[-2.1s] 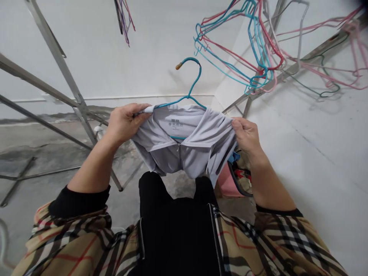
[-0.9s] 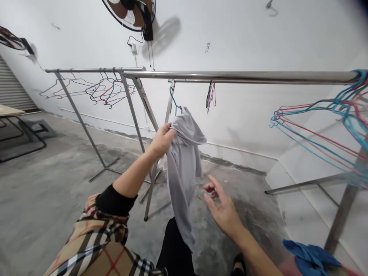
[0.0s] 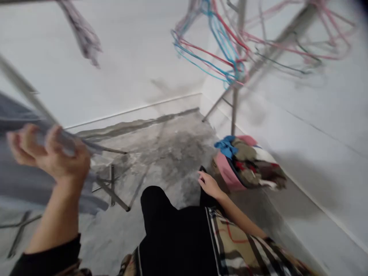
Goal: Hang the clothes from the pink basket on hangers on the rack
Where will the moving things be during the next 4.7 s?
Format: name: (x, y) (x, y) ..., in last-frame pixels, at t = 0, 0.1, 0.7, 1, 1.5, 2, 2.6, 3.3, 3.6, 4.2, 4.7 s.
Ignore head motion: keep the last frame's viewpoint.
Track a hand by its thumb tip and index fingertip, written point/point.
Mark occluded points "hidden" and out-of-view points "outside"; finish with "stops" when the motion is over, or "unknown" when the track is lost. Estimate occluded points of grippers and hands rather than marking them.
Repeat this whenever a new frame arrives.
red patterned shirt: (262, 175) (262, 175) (265, 167) (262, 168) (264, 167) (255, 164) (281, 144) (198, 140) (184, 141) (178, 151) (174, 185)
left hand: (87, 144)/(60, 125) (146, 154)/(143, 145) (200, 173)/(201, 171) (202, 176)/(203, 175) (202, 175)/(203, 175) (202, 175)/(203, 175) (204, 173)/(204, 167) unknown
right hand: (200, 179)/(197, 173) (210, 179)/(207, 173) (244, 169)/(247, 169) (243, 177)/(247, 177) (239, 164)/(239, 165) (246, 159)/(245, 161) (304, 124)/(299, 119) (244, 106)/(245, 99) (242, 102)/(243, 97) (215, 109)/(214, 105) (163, 136)/(160, 130)

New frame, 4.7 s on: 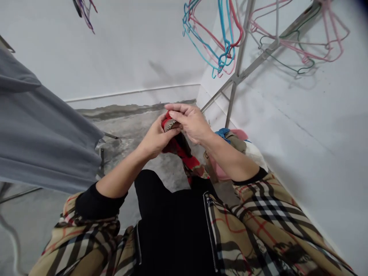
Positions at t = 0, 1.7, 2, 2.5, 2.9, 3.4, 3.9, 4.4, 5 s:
red patterned shirt: (181, 147) (192, 163) (195, 159) (196, 160) (193, 160) (176, 156) (162, 149) (169, 152) (174, 158)

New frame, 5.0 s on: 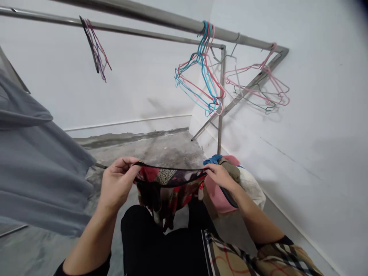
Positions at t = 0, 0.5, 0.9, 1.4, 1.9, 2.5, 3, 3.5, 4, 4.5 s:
red patterned shirt: (170, 190) (158, 204) (154, 208) (159, 199) (165, 185) (171, 193) (174, 189) (169, 193) (174, 191) (174, 182)
white hanger: (233, 57) (233, 57) (234, 56) (267, 108) (219, 199) (198, 182) (204, 165) (188, 162) (179, 166) (174, 157)
left hand: (141, 165)/(137, 161) (147, 173)/(144, 170) (154, 176)/(151, 173) (153, 170)/(151, 167) (162, 167)/(160, 164) (172, 177)/(176, 175) (171, 172)/(174, 167) (157, 171)/(159, 167) (149, 177)/(151, 172) (147, 171)/(149, 168)
right hand: (206, 169)/(201, 169) (229, 133)/(224, 136) (229, 81)/(228, 83) (243, 145)/(240, 146) (223, 202)/(217, 207) (191, 183)/(186, 192) (207, 173)/(206, 167) (194, 192)/(193, 190) (205, 182)/(204, 182) (208, 169)/(207, 161)

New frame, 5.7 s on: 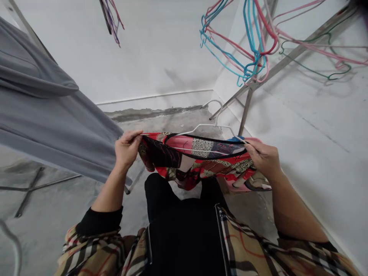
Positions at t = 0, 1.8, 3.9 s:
red patterned shirt: (193, 161) (79, 119) (79, 119)
white hanger: (216, 126) outside outside
khaki shirt: (262, 158) (262, 158) (284, 152)
left hand: (140, 134)/(140, 130) (101, 109)/(63, 89) (217, 161)/(223, 167)
right hand: (245, 145)/(240, 141) (202, 180)/(200, 173) outside

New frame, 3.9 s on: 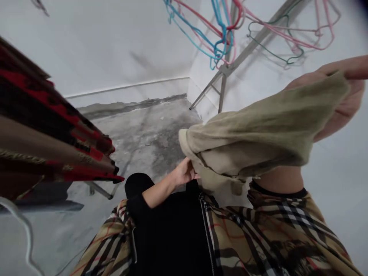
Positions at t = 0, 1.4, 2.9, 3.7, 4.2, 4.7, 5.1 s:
khaki shirt: (253, 138) (184, 158) (160, 178) (160, 177) (156, 171) (149, 163) (154, 162)
light blue hanger: hidden hidden outside outside (219, 13) (201, 119) (194, 157)
left hand: (196, 153)/(203, 157) (172, 169)/(171, 163) (150, 156)/(157, 160) (145, 157)/(155, 159) (137, 148)/(145, 147) (132, 139)/(136, 141) (145, 141)/(149, 143)
right hand: (332, 61)/(347, 58) (183, 137)/(182, 136) (214, 38)/(209, 30) outside (204, 119)/(203, 113) unknown

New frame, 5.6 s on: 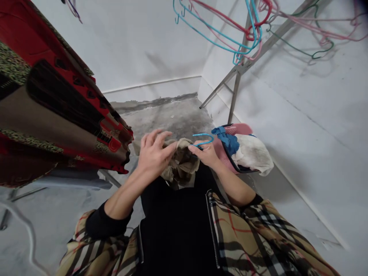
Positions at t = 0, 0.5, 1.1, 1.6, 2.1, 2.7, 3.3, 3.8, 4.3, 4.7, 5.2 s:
khaki shirt: (180, 163) (172, 157) (165, 155) (173, 155) (170, 156) (174, 151) (172, 153) (178, 152) (170, 144) (148, 149) (118, 127)
light blue hanger: (195, 144) (188, 133) (163, 131) (164, 139) (159, 133) (167, 133) (187, 130) (181, 130) (162, 102) (134, 90) hidden
left hand: (176, 149)/(178, 146) (166, 145)/(164, 141) (146, 148)/(147, 144) (146, 153)/(146, 150) (145, 150)/(146, 146) (155, 147)/(156, 148) (124, 138)/(124, 135) (155, 140)/(156, 133) (139, 126)/(132, 117) (179, 145)/(173, 132) (97, 88)/(94, 69)
right hand: (187, 147)/(193, 155) (198, 153)/(200, 154) (206, 145)/(205, 140) (221, 138)/(219, 132) (208, 142)/(206, 131) (193, 139)/(190, 142) (209, 136)/(203, 137) (206, 136)/(197, 135) (209, 139)/(201, 142) (179, 145)/(173, 140) (170, 157)/(165, 144)

